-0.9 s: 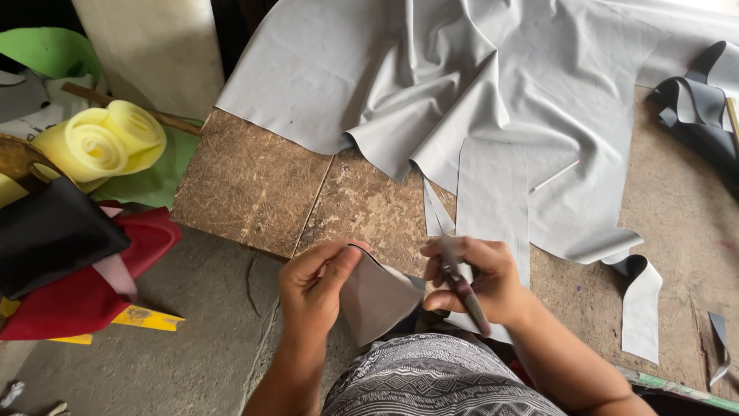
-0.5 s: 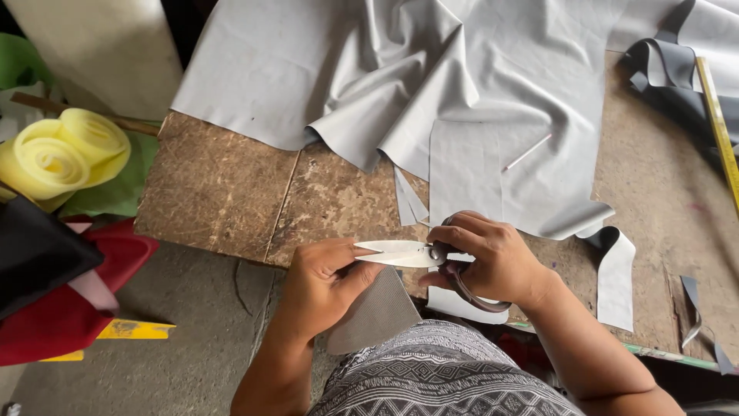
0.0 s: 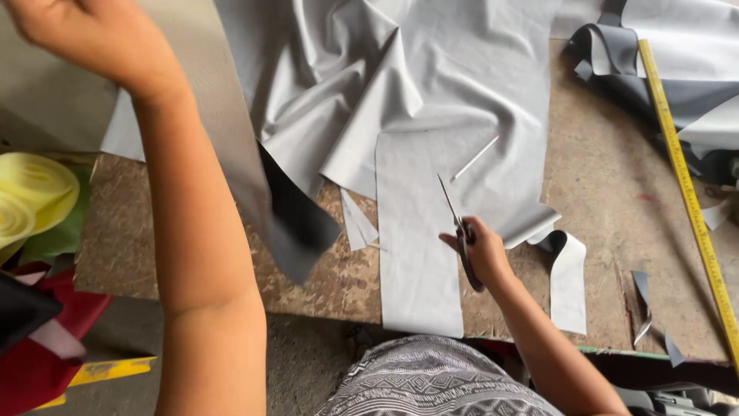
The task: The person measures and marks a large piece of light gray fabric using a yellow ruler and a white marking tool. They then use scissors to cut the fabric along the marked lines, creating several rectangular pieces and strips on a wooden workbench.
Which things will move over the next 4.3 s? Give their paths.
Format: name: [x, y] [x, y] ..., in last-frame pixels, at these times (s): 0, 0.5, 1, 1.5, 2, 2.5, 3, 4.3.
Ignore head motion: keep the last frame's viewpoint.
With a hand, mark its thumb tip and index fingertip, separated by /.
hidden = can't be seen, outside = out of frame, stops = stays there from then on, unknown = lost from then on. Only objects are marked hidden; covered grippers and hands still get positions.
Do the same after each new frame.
large dark-handled scissors: [461, 231] [519, 252] [542, 169] [368, 250] [288, 286] [247, 309] [196, 367] outside
gray fabric panel with black backing: [302, 250] [305, 184] stops
long gray fabric panel with black backing: [418, 233] [417, 244] [450, 227] [352, 339] [216, 362] [148, 396] outside [186, 384]
right hand: [441, 239]/[459, 227] [501, 253]/[513, 247] [508, 181]/[524, 158] [327, 301]/[349, 232] [234, 309]/[276, 260] [197, 333]/[233, 290] [180, 401]/[176, 349] outside

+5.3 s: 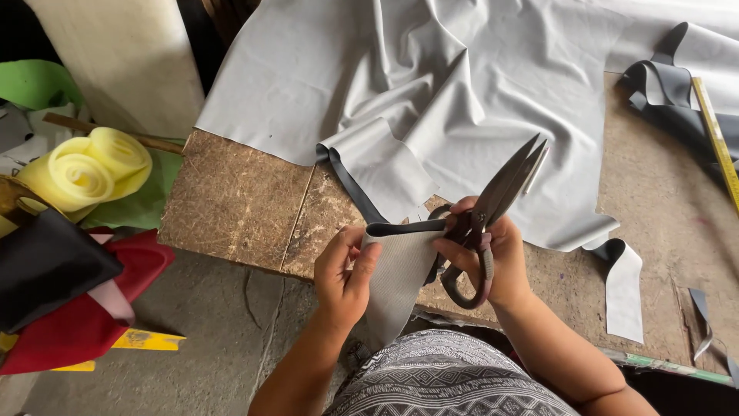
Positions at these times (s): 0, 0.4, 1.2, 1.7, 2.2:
large dark-handled scissors: [478, 223] [477, 232] [420, 257] [444, 242] [521, 213]
long gray fabric panel with black backing: [398, 275] [393, 277] [368, 306] [359, 266] [343, 215]
left hand: [376, 243]/[379, 242] [359, 243]/[366, 246] [375, 262]/[376, 258] [340, 217]/[345, 222] [165, 135]/[170, 129]
right hand: [426, 244]/[449, 210] [428, 247]/[450, 217] [409, 287]/[417, 245] [428, 252]/[438, 233] [517, 222]/[528, 217]

